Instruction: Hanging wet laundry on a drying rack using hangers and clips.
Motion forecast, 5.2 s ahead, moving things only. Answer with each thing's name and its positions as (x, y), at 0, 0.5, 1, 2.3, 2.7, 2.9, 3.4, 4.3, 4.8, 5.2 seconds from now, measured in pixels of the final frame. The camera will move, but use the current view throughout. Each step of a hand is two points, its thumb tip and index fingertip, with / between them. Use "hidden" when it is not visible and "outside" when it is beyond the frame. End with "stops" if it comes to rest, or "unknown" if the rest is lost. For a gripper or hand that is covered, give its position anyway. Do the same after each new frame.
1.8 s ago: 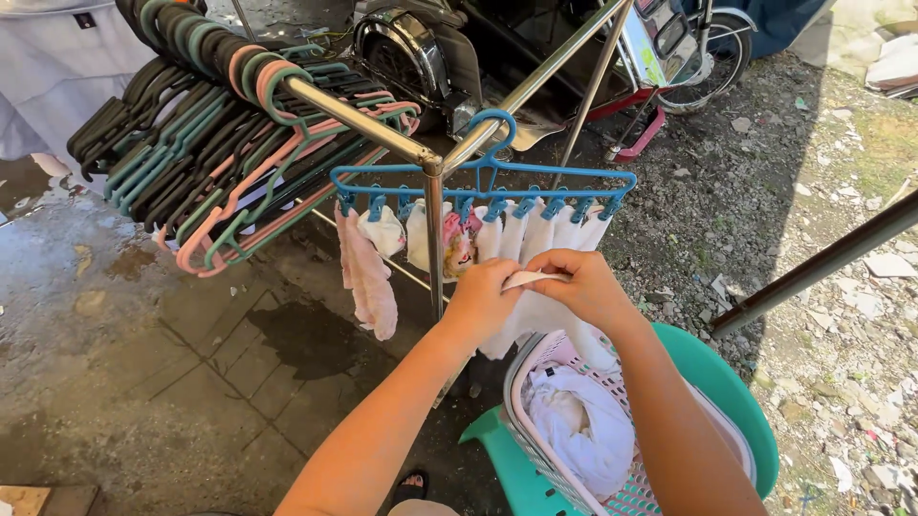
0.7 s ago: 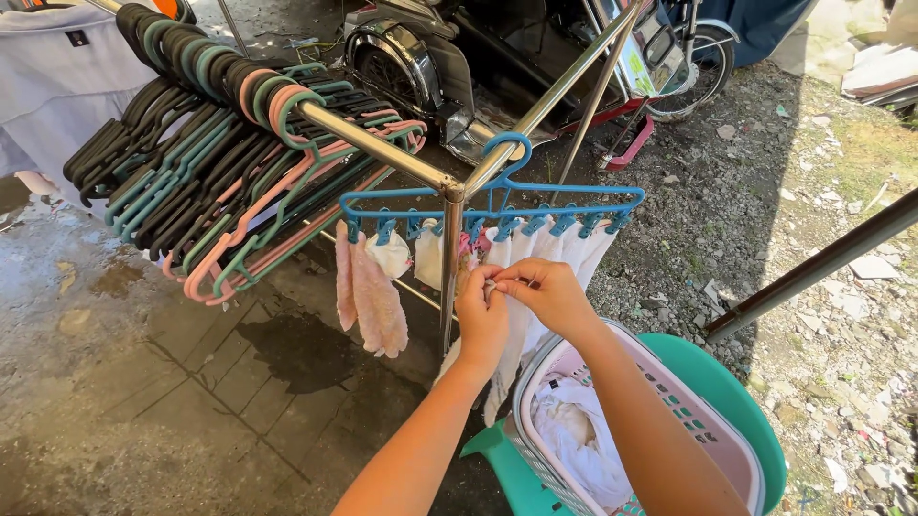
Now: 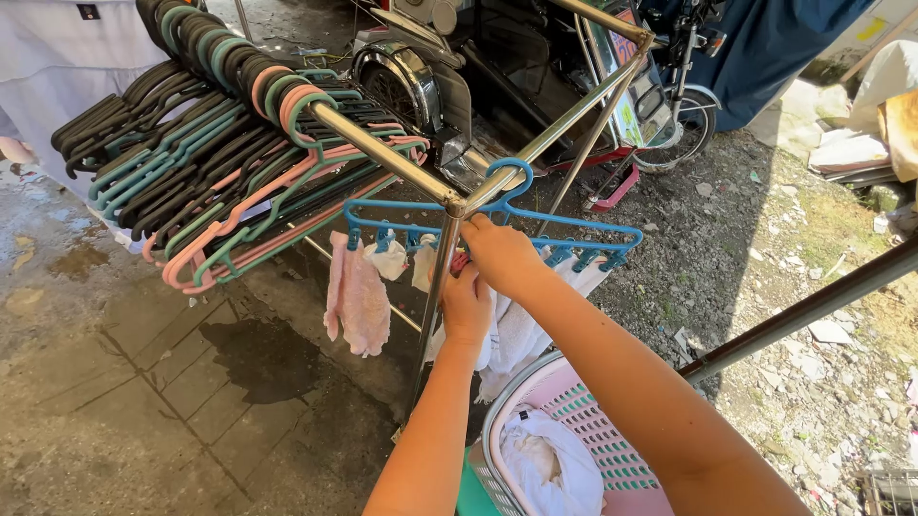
small white towel: (480, 333) (475, 354) (476, 358) (447, 308) stops
pink cartoon-print cloth: (459, 264) (459, 264) hidden (392, 298) (406, 284) (405, 276) (412, 300) (416, 295) (403, 265) (403, 265)
left hand: (484, 272)/(485, 263) (470, 304)/(469, 296) (469, 283)/(462, 276) (395, 270)/(384, 256) (402, 256)/(402, 251) (409, 256)/(404, 250) (402, 270)/(403, 258) (401, 255)/(402, 247) (397, 269)/(384, 255) (603, 368)/(608, 349)
right hand: (481, 259)/(468, 229) (469, 263)/(466, 249) (466, 258)/(467, 247) (408, 261)/(401, 209) (408, 239)/(412, 206) (403, 239)/(409, 218) (403, 237)/(407, 224) (410, 242)/(420, 233) (446, 267)/(433, 241) (594, 352)/(593, 327)

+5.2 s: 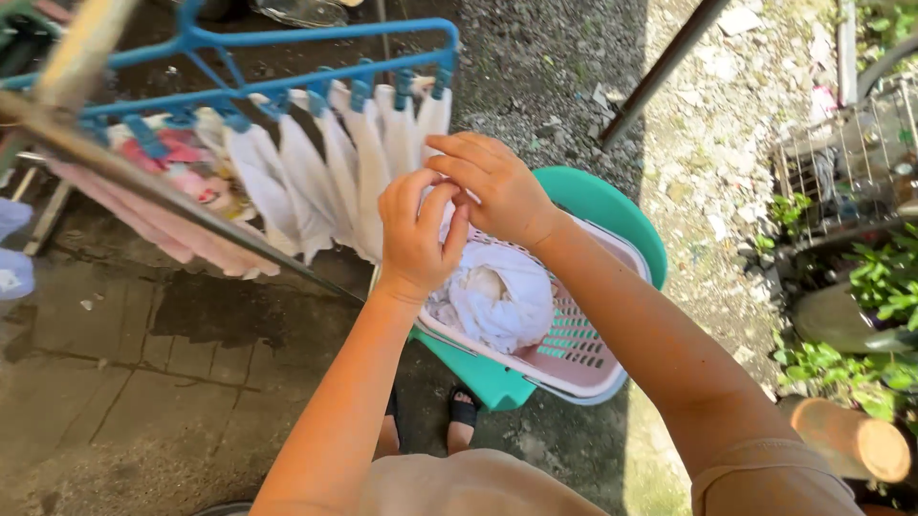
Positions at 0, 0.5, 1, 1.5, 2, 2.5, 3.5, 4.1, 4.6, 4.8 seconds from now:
white Nirvana T-shirt: (495, 294) (530, 280) (534, 280) (537, 240) (565, 250) (481, 427) outside hidden outside outside
left hand: (465, 209)/(457, 187) (508, 276)/(506, 274) (522, 285)/(520, 249) (567, 142)/(574, 158) (621, 209)/(579, 185) (425, 276)/(417, 312) outside unknown
right hand: (449, 194)/(431, 167) (533, 335)/(522, 329) (557, 247)/(558, 242) (631, 204)/(659, 187) (643, 176)/(660, 166) (441, 294)/(427, 233) outside outside outside outside

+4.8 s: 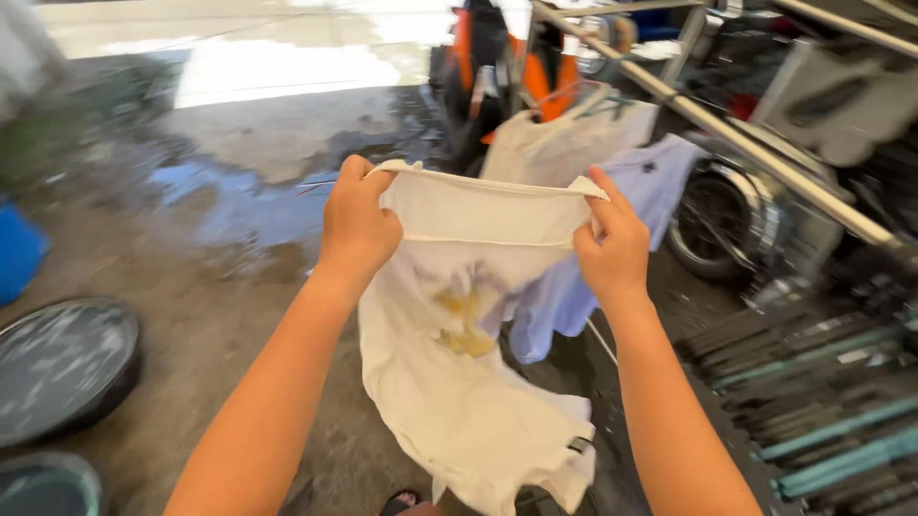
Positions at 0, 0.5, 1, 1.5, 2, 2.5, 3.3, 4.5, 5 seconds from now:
white Nirvana T-shirt: (466, 337) (558, 282) (549, 282) (519, 282) (494, 228) (446, 217) (418, 184) (524, 330) (594, 330)
black plastic hanger: hidden hidden (764, 319) (654, 288) (584, 241) (534, 140) (463, 127) (630, 257) (711, 229)
lavender shirt with black tag: (631, 215) (631, 215) (631, 215) (631, 215) (631, 215) (631, 215) (631, 215) (631, 215) (604, 193)
left hand: (379, 208)/(394, 175) (554, 254)/(586, 242) (582, 241)/(610, 233) (565, 217)/(590, 217) (571, 218)/(574, 208) (518, 126)/(507, 123) (469, 137)/(462, 131) (592, 233)/(588, 226) (604, 224)/(593, 217)
right hand: (590, 225)/(584, 196) (638, 297)/(639, 296) (766, 318)/(788, 324) (670, 340)/(681, 335) (600, 281)/(603, 271) (491, 247)/(520, 231) (495, 175)/(514, 138) (716, 404)/(739, 383) (747, 338)/(740, 341)

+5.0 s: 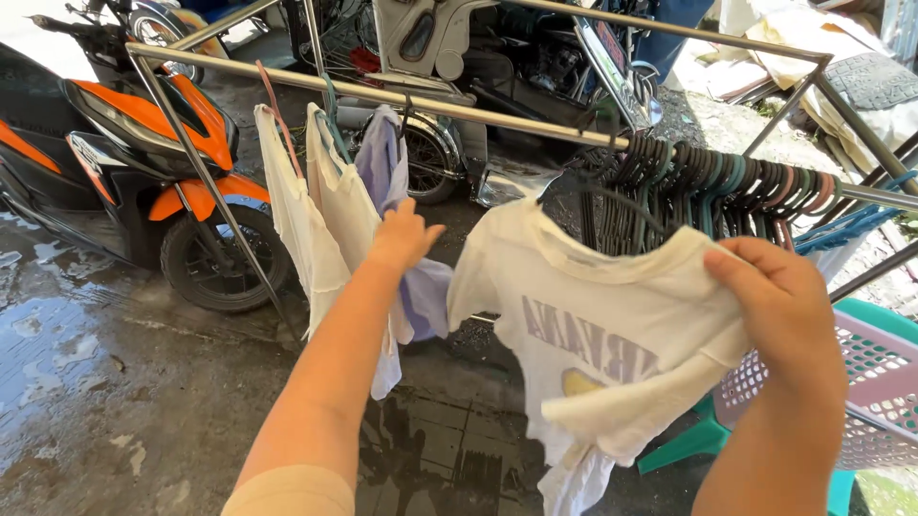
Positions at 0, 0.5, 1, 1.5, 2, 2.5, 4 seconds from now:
white Nirvana T-shirt: (602, 337) (471, 275) (436, 273) stops
black plastic hanger: (595, 193) (479, 155) hidden hidden hidden hidden (413, 167)
cream North Face T-shirt: hidden hidden hidden hidden (824, 417) (801, 424) outside
lavender shirt with black tag: (394, 201) (404, 259) (359, 212) stops
left hand: (441, 231)/(419, 230) (413, 233)/(413, 230) (500, 225)/(502, 214) outside (824, 393)/(826, 393) (809, 417)/(808, 412) outside
right hand: (701, 259)/(686, 261) (499, 215)/(505, 217) (519, 236)/(535, 207) outside (901, 417)/(900, 410) (883, 424)/(879, 427) outside

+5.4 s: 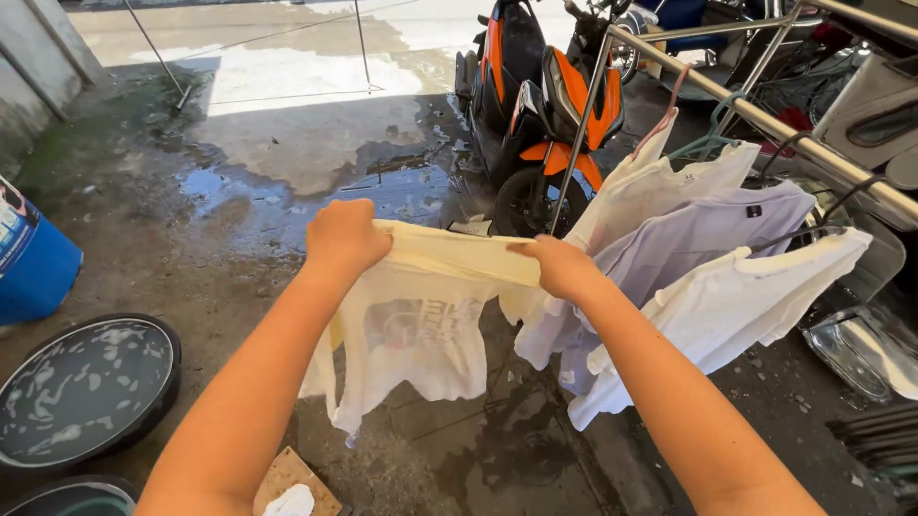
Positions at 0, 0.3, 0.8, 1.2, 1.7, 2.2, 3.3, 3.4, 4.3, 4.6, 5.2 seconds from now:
cream North Face T-shirt: (423, 315) (433, 244) (462, 317) (491, 344) (641, 386) (687, 399) (525, 305) (518, 308) (522, 331) (544, 336) (613, 356)
black plastic hanger: hidden hidden hidden hidden hidden outside (636, 254) (626, 233) (550, 250) (575, 255) (684, 276)
left hand: (385, 239)/(370, 230) (353, 215)/(348, 216) (376, 279)/(377, 277) (425, 230)/(446, 238) (620, 323)/(663, 312) (691, 317)/(727, 305) (624, 255)/(604, 245) (619, 236)/(595, 230) (537, 243)/(518, 237) (574, 253)/(556, 247) (522, 227)/(519, 223)
right hand: (555, 270)/(516, 248) (542, 119)/(514, 100) (519, 271)/(500, 267) (620, 256)/(596, 238) (879, 344)/(894, 348) outside (668, 313)/(666, 299) (678, 310)/(676, 301) (646, 296)/(646, 253) (667, 307)/(664, 290) (791, 341)/(797, 328)

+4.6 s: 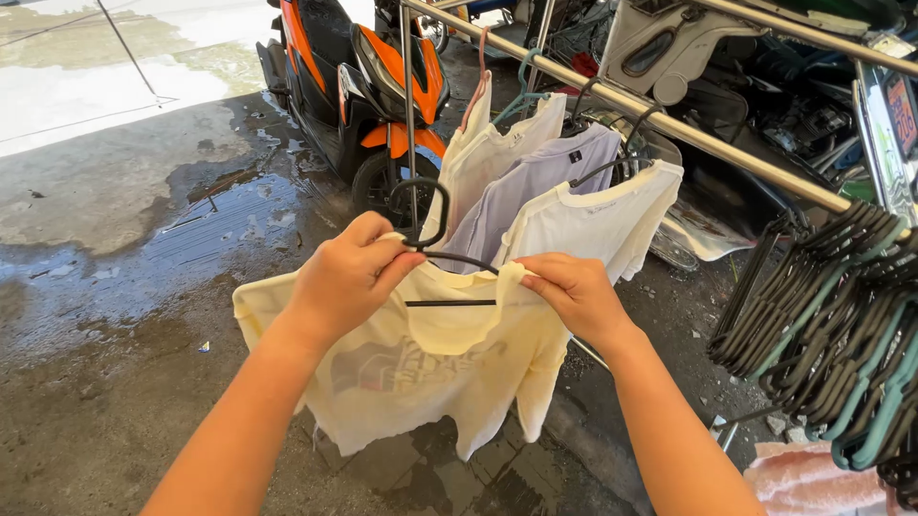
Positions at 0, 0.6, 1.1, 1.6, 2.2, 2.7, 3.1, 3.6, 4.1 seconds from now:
white Nirvana T-shirt: (595, 229) (595, 229) (595, 229) (564, 246) (568, 243) hidden hidden hidden hidden
black plastic hanger: (620, 158) (620, 158) (620, 158) (605, 154) (618, 134) hidden hidden hidden hidden
cream North Face T-shirt: (416, 358) (486, 349) (523, 376) (636, 419) (576, 275) (563, 257) stops
black plastic hanger: (423, 258) (529, 245) (579, 295) (682, 267) (655, 182) hidden hidden hidden hidden
left hand: (419, 260)/(399, 259) (360, 243)/(356, 238) (510, 284)/(495, 264) (531, 213)/(537, 209) (571, 231)/(576, 218) outside outside outside outside
right hand: (523, 279)/(516, 264) (626, 274)/(628, 261) (664, 357)/(654, 324) (719, 315)/(722, 303) (628, 223)/(639, 215) outside outside outside outside

